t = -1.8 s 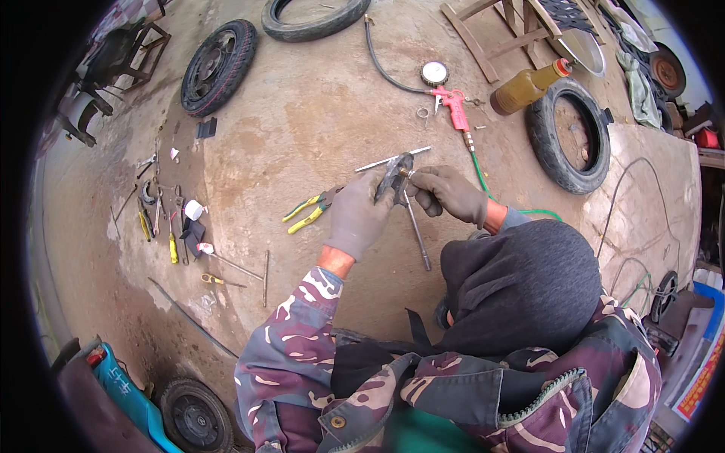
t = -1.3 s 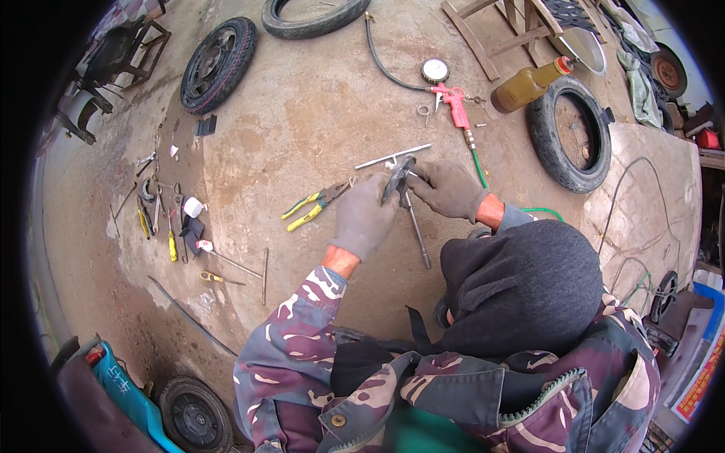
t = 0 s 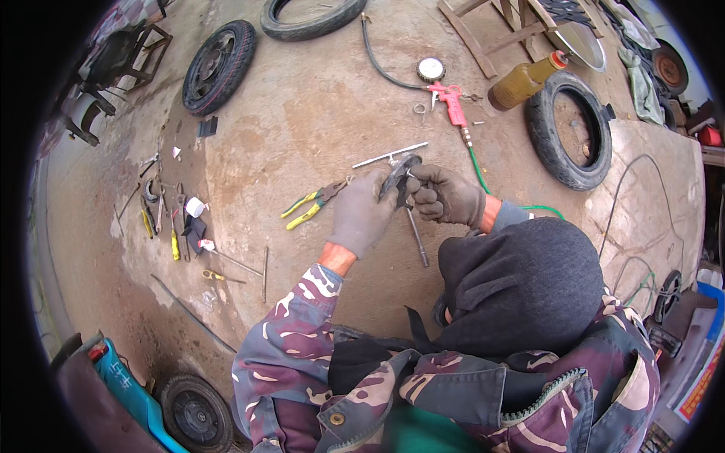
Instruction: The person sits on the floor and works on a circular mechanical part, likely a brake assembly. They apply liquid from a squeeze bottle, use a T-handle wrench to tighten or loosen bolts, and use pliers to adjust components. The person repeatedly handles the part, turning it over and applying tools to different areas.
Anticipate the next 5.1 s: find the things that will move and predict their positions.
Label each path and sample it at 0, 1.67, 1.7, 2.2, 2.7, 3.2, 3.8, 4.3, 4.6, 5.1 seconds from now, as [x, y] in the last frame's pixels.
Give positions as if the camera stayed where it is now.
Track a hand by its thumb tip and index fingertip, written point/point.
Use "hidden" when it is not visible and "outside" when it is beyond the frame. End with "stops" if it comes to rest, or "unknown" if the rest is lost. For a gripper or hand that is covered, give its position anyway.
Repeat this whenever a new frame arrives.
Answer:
right hand: [405, 178]/[411, 199] [411, 173]/[411, 195] [412, 172]/[412, 194] [410, 183]/[412, 198] [415, 163]/[412, 181] [407, 179]/[416, 185] [410, 179]/[415, 187] [410, 178]/[413, 199] [409, 177]/[412, 199] [410, 180]/[417, 183]

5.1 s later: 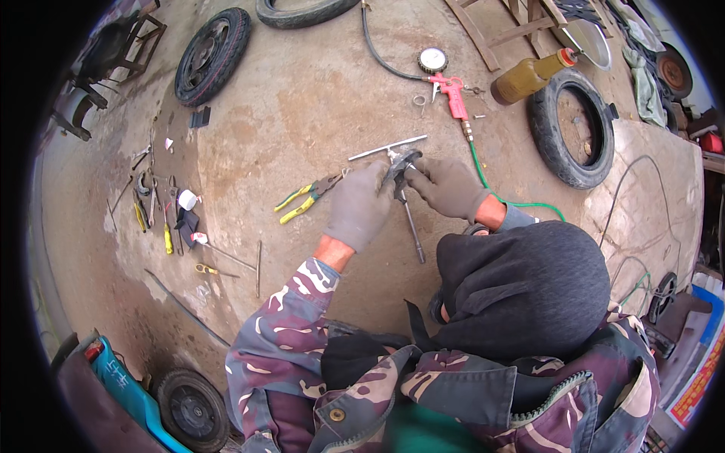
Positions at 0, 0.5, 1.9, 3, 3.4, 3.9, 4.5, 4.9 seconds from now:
round brake backing plate: [401, 170] [394, 167] [399, 166] [388, 171] [388, 176] [391, 168] [405, 174] [418, 181]
metal brake cam shaft: [410, 166] [404, 161] [410, 164] [420, 138] [410, 156] [412, 165] [416, 163] [427, 160]
left hand: [389, 180]/[386, 162] [385, 178]/[380, 162] [386, 179]/[382, 164] [362, 168]/[361, 159] [365, 176]/[363, 165] [385, 184]/[379, 170] [409, 189]/[398, 173] [422, 177]/[407, 168]
right hand: [409, 175]/[416, 178] [408, 166]/[407, 191] [408, 171]/[411, 192] [436, 149]/[431, 176] [425, 169]/[431, 197] [419, 176]/[427, 188] [413, 171]/[412, 164] [432, 161]/[412, 159]

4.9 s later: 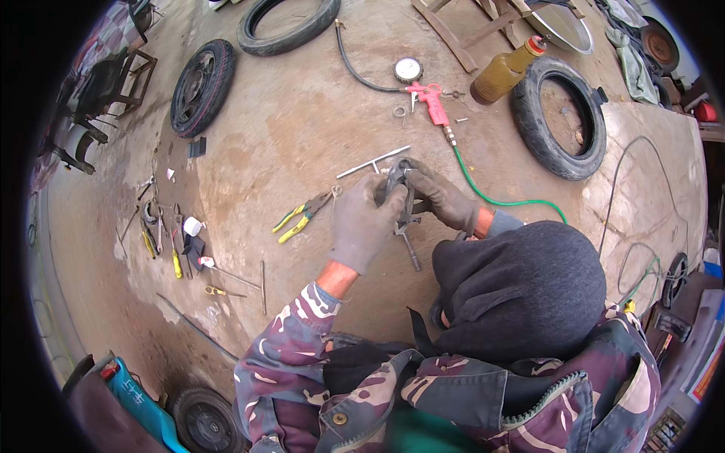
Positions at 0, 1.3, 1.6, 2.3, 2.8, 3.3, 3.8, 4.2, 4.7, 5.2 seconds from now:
round brake backing plate: [400, 193] [484, 166] [462, 172] [437, 178] [429, 183] [427, 180] [430, 176] [423, 185] [414, 201] [413, 210]
metal brake cam shaft: [408, 171] [471, 137] [443, 147] [419, 153] [411, 160] [407, 155] [411, 151] [402, 161] [385, 188] [383, 200]
small coiled return spring: [400, 112] [396, 122] [397, 129] hidden hidden hidden [338, 238] [344, 218] [370, 199] [382, 202]
left hand: [401, 188]/[388, 180] [397, 130]/[384, 122] [385, 140]/[380, 130] [321, 171]/[320, 168] [353, 245]/[343, 230] [350, 251]/[345, 247] [343, 242]/[327, 242] [353, 225]/[345, 212] [373, 213]/[371, 181] [379, 217]/[382, 186]
right hand: [411, 172]/[396, 171] [478, 138]/[431, 144] [453, 143]/[406, 160] [422, 155]/[388, 165] [428, 152]/[391, 165] [422, 147]/[380, 167] [420, 151]/[384, 164] [418, 149]/[378, 172] [401, 174]/[372, 196] [397, 204]/[370, 208]

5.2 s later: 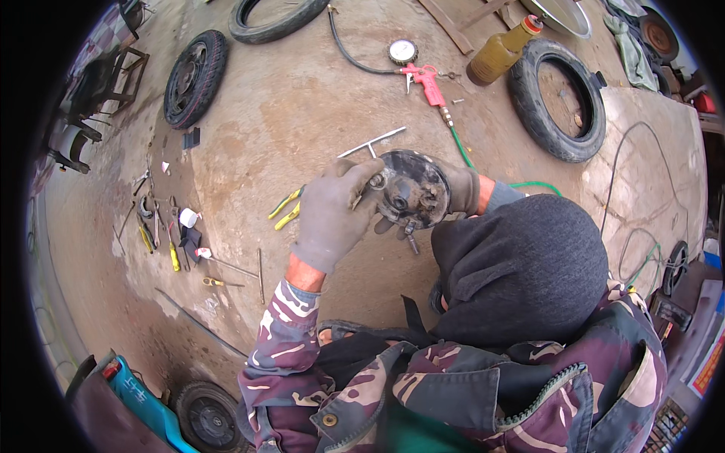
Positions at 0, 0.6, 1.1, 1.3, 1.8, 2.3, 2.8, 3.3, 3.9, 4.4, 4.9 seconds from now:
round brake backing plate: [410, 189] [410, 189] [412, 190] [413, 190] [406, 219] [388, 200] [394, 201] [415, 189] [418, 180] [409, 184] [411, 191]
metal brake cam shaft: [378, 180] hidden hidden hidden hidden [376, 202] [379, 198] [399, 179] [400, 165] [390, 174] [393, 182]
small coiled return spring: [377, 181] [380, 183] [381, 180] [382, 181] [378, 194] [376, 204] [378, 201] [398, 182] [398, 168] [389, 176] hidden
metal brake lever arm: [320, 184] [320, 184] [320, 184] [320, 184] [320, 184] [320, 184] [320, 184] [320, 184] [341, 157] [360, 171] [369, 182]
left hand: [375, 197]/[378, 165] [377, 193]/[383, 165] [384, 193]/[379, 160] [379, 187]/[373, 160] [378, 206]/[373, 203] [367, 193]/[364, 195] [374, 185]/[368, 192] [319, 184]/[321, 170] [345, 159]/[348, 161] [354, 172]/[358, 165] [363, 187]/[371, 173]
right hand: [394, 183]/[366, 188] [399, 198]/[370, 198] [399, 196]/[369, 197] [393, 183]/[370, 205] [394, 182]/[373, 216] [388, 201]/[391, 186] [383, 198]/[397, 180] [402, 178]/[409, 172] [405, 164]/[415, 166] [394, 171]/[402, 167] [396, 180]/[403, 175]

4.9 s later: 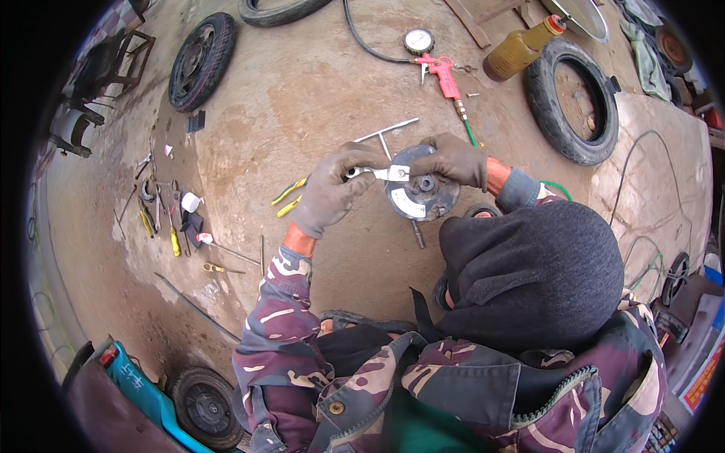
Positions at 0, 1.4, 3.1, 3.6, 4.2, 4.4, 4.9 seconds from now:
round brake backing plate: [421, 183] [422, 183] [453, 150] [447, 157] stops
metal brake cam shaft: [403, 173] hidden [371, 128] [377, 132] [384, 136] [376, 127] [392, 137]
small coiled return spring: hidden [395, 178] hidden [334, 64] stops
metal brake lever arm: [383, 173] [377, 168] [354, 221] stops
left hand: [373, 177]/[382, 164] [364, 170]/[367, 160] [371, 137]/[371, 122] [381, 142]/[383, 129] [388, 143]/[387, 131] [378, 138]/[377, 123] [402, 148]/[398, 125]
right hand: [407, 172]/[414, 167] [407, 174]/[418, 168] [433, 138]/[409, 161] stops

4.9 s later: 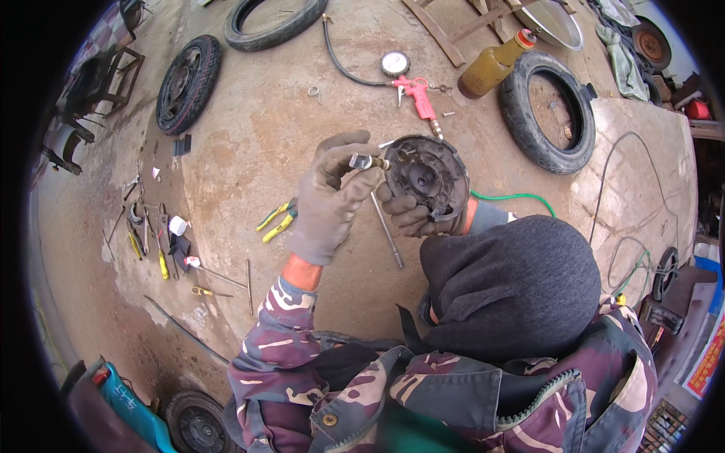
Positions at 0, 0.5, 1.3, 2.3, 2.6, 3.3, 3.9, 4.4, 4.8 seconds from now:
round brake backing plate: [426, 178] [430, 181] [420, 178] [388, 186] [388, 196] [390, 210] [382, 207] [414, 193] [430, 184]
metal brake cam shaft: [368, 162] [386, 168] [387, 158] [383, 153] [377, 162] [376, 175] [370, 178] [409, 166] [426, 160]
left hand: [378, 173]/[374, 150] [394, 180]/[392, 152] [376, 174]/[371, 161] [360, 183]/[362, 167] [367, 193]/[366, 169] [357, 206]/[370, 179] [361, 184]/[366, 175] [320, 117]/[314, 118] [306, 98]/[298, 98]
right hand: [411, 158]/[384, 190] [413, 163]/[383, 210] [406, 156]/[376, 193] [396, 153]/[376, 167] [396, 165]/[380, 175] [392, 175]/[370, 179] [389, 188]/[370, 187] [428, 177]/[407, 174] [447, 179]/[427, 168]

